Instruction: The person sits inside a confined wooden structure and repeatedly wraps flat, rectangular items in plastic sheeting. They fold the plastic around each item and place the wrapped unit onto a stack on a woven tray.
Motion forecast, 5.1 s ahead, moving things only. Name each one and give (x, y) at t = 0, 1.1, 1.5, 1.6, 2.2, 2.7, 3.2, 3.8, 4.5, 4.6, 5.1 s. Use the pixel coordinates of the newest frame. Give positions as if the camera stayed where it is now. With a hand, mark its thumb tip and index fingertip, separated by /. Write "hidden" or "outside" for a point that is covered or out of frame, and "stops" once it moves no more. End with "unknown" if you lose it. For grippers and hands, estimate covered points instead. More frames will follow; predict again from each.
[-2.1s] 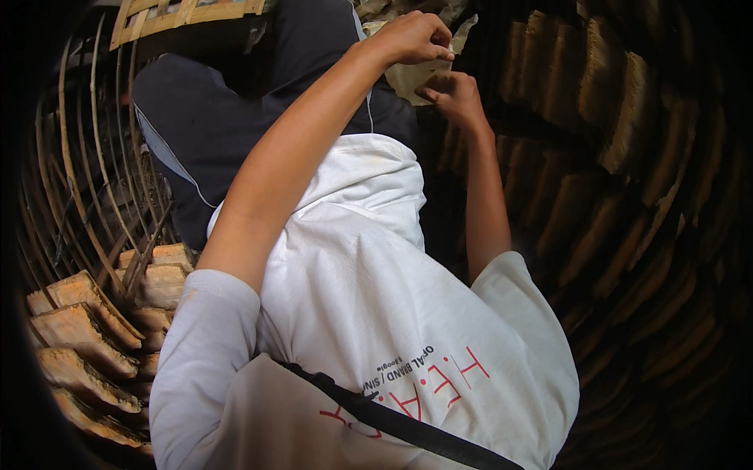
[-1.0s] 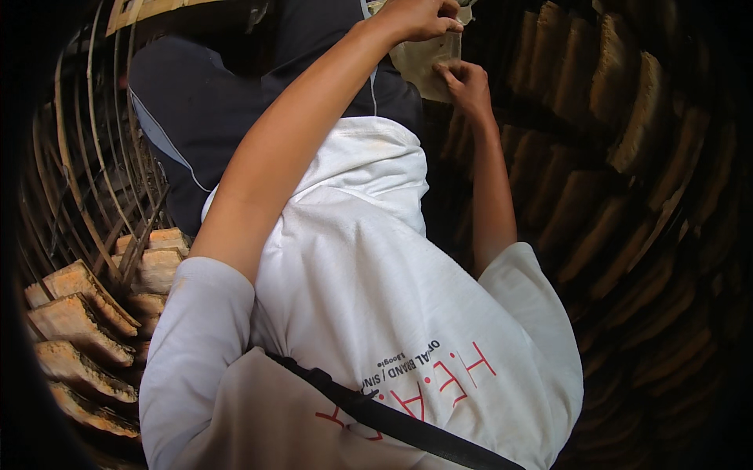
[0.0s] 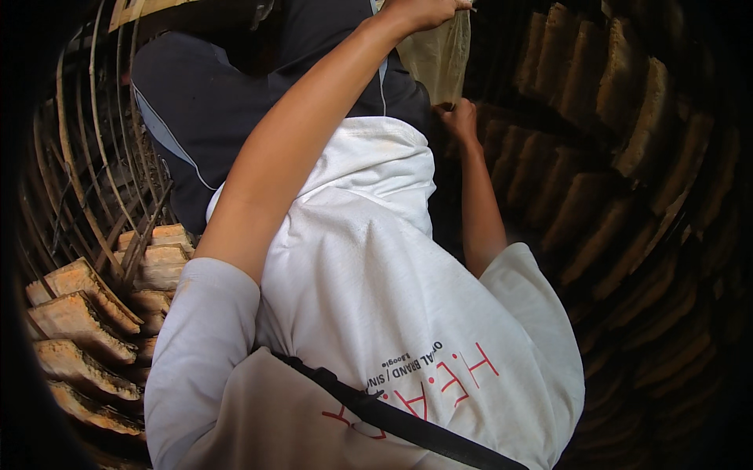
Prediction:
translucent plastic sheet: (438, 61) (429, 61) (437, 62) (438, 64) (434, 50) (433, 51) (432, 51) (466, 102) (455, 67) (452, 64) (448, 51)
left hand: outside/(451, 0) (460, 19)/(453, 17) (467, 12)/(459, 7) (468, 12)/(460, 7) (465, 7)/(455, 5) (465, 4)/(448, 4) outside (457, 51)/(473, 29) (455, 47)/(474, 32) (455, 35)/(472, 33) (461, 24)/(466, 24)
right hand: (432, 104)/(439, 97) (440, 40)/(444, 29) (429, 110)/(435, 105) (424, 128)/(433, 119) (430, 68)/(433, 64) (428, 88)/(438, 76) (431, 111)/(432, 107) (456, 43)/(457, 38) (466, 57)/(470, 46) (459, 54)/(466, 47) (445, 75)/(453, 66)

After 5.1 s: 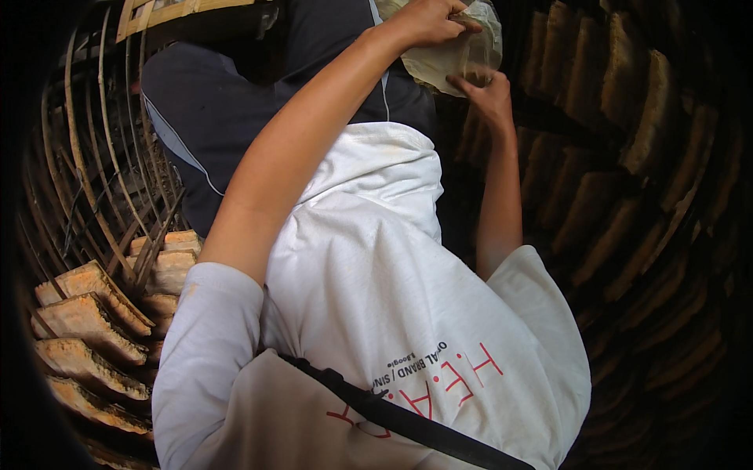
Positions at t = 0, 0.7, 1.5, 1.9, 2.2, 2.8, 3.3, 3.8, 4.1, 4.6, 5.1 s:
translucent plastic sheet: (453, 55) (451, 45) (464, 50) (454, 58) (454, 55) (455, 51) (449, 48) (438, 50) (432, 43) (434, 50) (430, 51)
left hand: (464, 28)/(469, 27) outside (472, 34)/(489, 20) (472, 36)/(480, 34) (475, 33)/(478, 31) (483, 31)/(484, 29) (485, 21)/(483, 20) outside/(460, 0) outside outside outside
right hand: (450, 79)/(459, 70) (461, 84)/(465, 81) (458, 67)/(459, 58) (468, 55)/(470, 45) (447, 70)/(451, 64) (446, 55)/(452, 52) (431, 66)/(434, 63) (427, 95)/(431, 90) (432, 71)/(432, 68) (422, 111)/(426, 101) (428, 107)/(434, 105)

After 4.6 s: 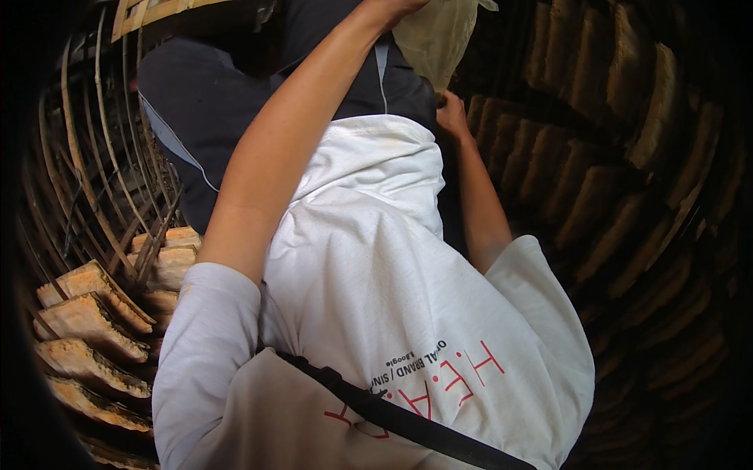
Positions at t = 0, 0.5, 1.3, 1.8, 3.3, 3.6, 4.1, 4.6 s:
translucent plastic sheet: (437, 40) (432, 41) (447, 82) (441, 70) (458, 57) (463, 51) (454, 36) (440, 41)
left hand: outside outside (433, 48)/(466, 13) (435, 41)/(454, 34) (477, 28)/(490, 13) (477, 10)/(483, 12) outside outside
right hand: (425, 102)/(429, 93) (431, 99)/(437, 96) (436, 64)/(431, 66) (446, 83)/(448, 58) (486, 60)/(488, 50) (482, 27)/(492, 16) (443, 65)/(451, 61) (460, 85)/(464, 79)

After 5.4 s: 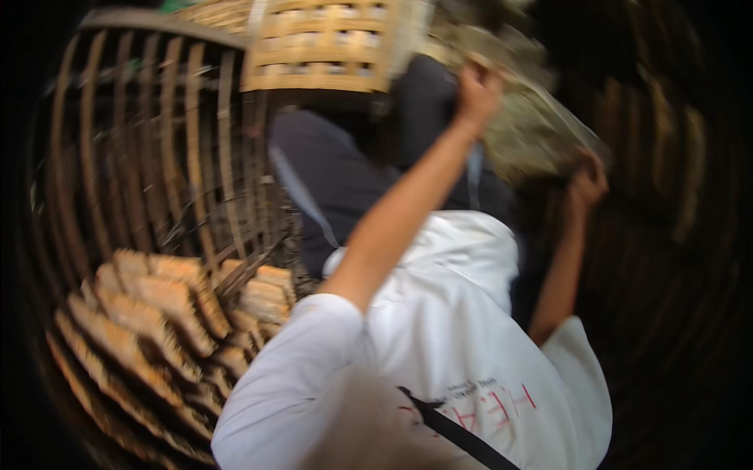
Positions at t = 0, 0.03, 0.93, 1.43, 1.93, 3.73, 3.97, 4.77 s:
translucent plastic sheet: (529, 132) (527, 128) (493, 7) outside (233, 16) (339, 54) (334, 36) (317, 13)
left hand: (498, 65)/(485, 59) (499, 67)/(484, 58) outside unknown
right hand: (578, 152)/(575, 147) (581, 152)/(579, 146) (610, 92)/(612, 80) outside outside outside outside (334, 29)/(309, 23)

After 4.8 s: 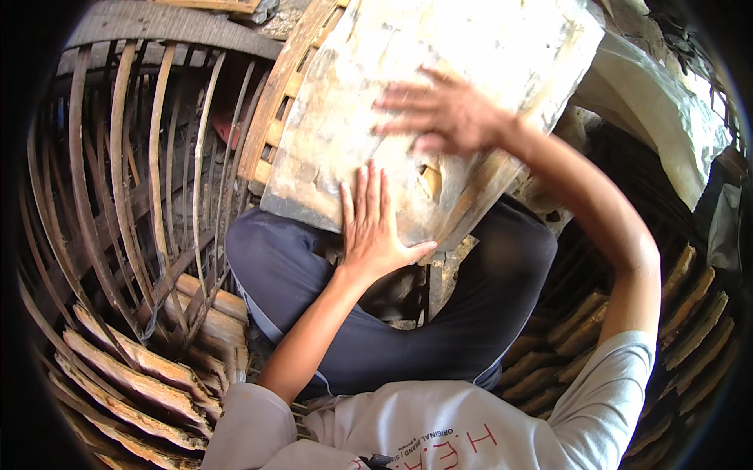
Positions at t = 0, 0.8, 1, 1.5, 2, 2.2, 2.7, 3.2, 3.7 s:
translucent plastic sheet: (418, 100) (391, 150) (392, 146) (430, 107) (423, 115) (403, 120) (338, 179) stops
left hand: (431, 243)/(380, 168) (426, 237)/(356, 164) (410, 233)/(340, 167) unknown
right hand: (418, 115)/(388, 83) (422, 112)/(393, 86) (443, 91)/(414, 68) (422, 99)/(395, 78) (391, 101)/(359, 80) (569, 9)/(578, 12) (578, 117)/(587, 115) (583, 173)/(592, 166) (609, 199)/(621, 187)

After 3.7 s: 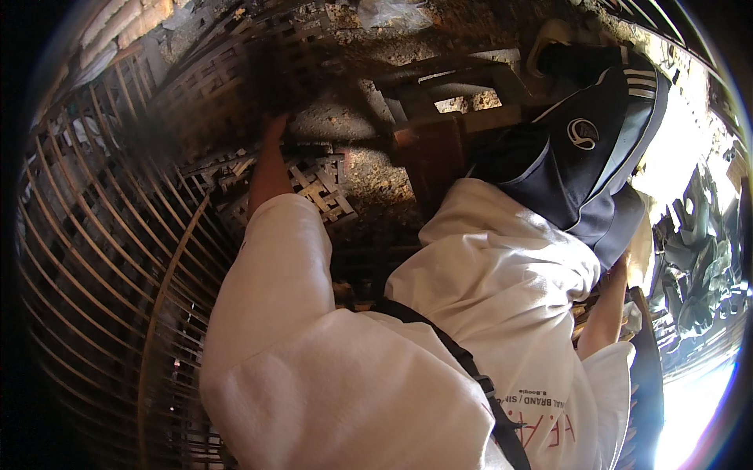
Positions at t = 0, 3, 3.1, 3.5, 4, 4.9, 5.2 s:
dark woven bamboo tray: (241, 85) (243, 74) (260, 63) outside hidden (677, 151) (660, 131)
left hand: (292, 114)/(272, 113) (205, 112)/(208, 88) (215, 102)/(221, 80) outside unknown

